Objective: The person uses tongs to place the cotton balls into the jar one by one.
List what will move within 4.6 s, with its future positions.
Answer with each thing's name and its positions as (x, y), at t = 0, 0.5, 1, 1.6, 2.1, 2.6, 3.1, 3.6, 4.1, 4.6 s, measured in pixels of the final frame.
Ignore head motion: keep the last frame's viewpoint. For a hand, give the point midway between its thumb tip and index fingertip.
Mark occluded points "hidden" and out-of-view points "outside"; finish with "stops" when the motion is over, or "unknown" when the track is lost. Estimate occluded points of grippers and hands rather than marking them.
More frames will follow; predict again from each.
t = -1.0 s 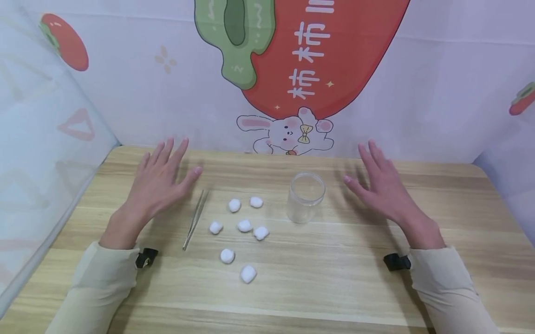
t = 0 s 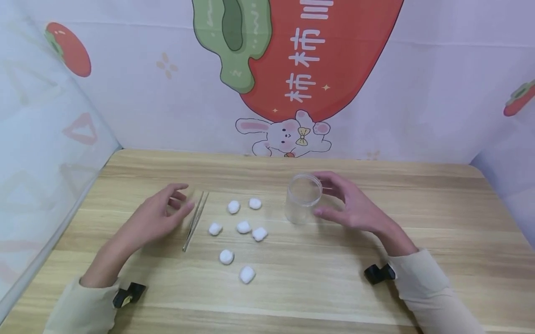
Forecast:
metal tweezers: (195, 222) (195, 220) (194, 217) (195, 213) (199, 213) (203, 212) (206, 212) (208, 208) (210, 208) (213, 207)
left hand: (190, 195) (200, 218) (194, 220) (195, 217) (197, 215) (200, 214) (203, 215) (206, 210) (209, 210) (213, 210)
right hand: (311, 193) (300, 200) (296, 199) (294, 198) (294, 196) stops

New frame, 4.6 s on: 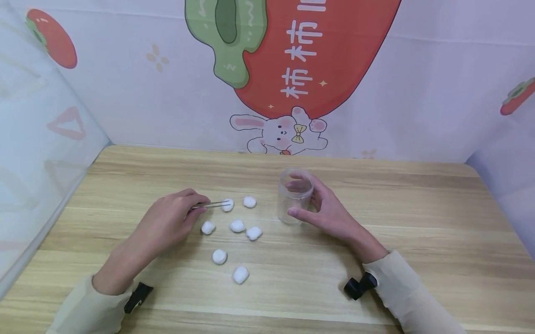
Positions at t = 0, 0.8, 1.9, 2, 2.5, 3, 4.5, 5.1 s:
metal tweezers: (206, 206) (204, 206) (211, 196) (213, 195) (219, 191) (238, 180) (260, 181) (253, 186)
white cotton ball: (227, 205) (227, 206) (236, 193) (238, 192) (246, 186) (264, 176) (287, 180) (289, 203)
left hand: (206, 208) (204, 212) (211, 200) (213, 200) (220, 194) (236, 185) (260, 185) (250, 190)

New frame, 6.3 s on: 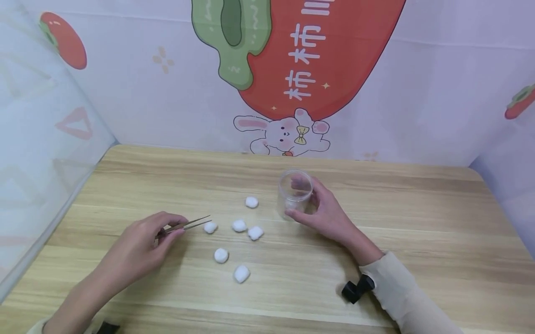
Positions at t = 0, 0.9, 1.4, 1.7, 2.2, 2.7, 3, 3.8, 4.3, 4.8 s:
metal tweezers: (184, 226) (184, 232) (184, 230) (184, 229) (183, 228) (184, 225) (188, 220) (206, 207) (222, 202) (231, 193)
white cotton ball: (211, 227) (211, 227) (210, 225) (210, 225) (210, 224) (213, 220) (217, 215) (235, 200) (252, 197) (261, 188)
left hand: (185, 230) (183, 236) (184, 235) (184, 233) (183, 232) (185, 228) (189, 224) (208, 210) (224, 206) (232, 198)

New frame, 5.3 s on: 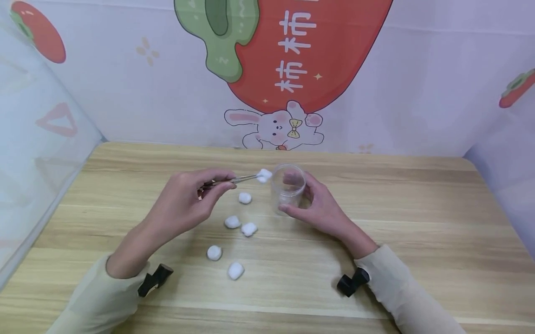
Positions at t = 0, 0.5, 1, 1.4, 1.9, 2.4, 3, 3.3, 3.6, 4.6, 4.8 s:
metal tweezers: (233, 181) (242, 178) (247, 176) (249, 178) (250, 178) (234, 193) (205, 227) (196, 237) (187, 247) (184, 261) (184, 262)
white cotton ball: (264, 175) (273, 173) (277, 173) (279, 175) hidden hidden hidden hidden hidden hidden hidden
left hand: (233, 186) (242, 183) (248, 181) (249, 182) (249, 183) (234, 199) (208, 233) (196, 242) (187, 253) (186, 267) (187, 269)

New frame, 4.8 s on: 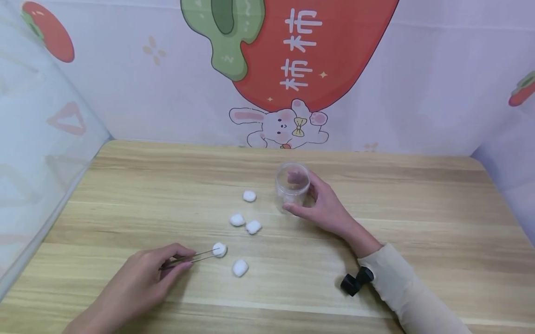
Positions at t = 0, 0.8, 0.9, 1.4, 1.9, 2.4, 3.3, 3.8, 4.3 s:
metal tweezers: (190, 259) (189, 256) (186, 254) (184, 248) (185, 233) (197, 218) (218, 197) (235, 189) (240, 181)
white cotton ball: (219, 250) (219, 249) (217, 245) (215, 241) (217, 223) (229, 208) (251, 189) (267, 181) (271, 173)
left hand: (192, 266) (189, 260) (188, 258) (186, 253) (186, 238) (199, 224) (222, 203) (237, 194) (240, 187)

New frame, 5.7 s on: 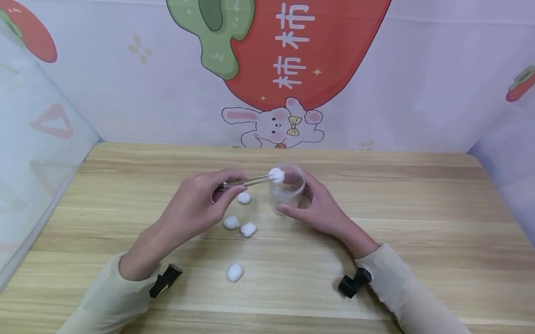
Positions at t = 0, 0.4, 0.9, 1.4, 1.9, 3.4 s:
metal tweezers: (245, 182) (245, 182) (247, 186) (242, 190) (233, 198) (203, 226)
left hand: (246, 188) (244, 187) (248, 191) (243, 194) (233, 203) (205, 230)

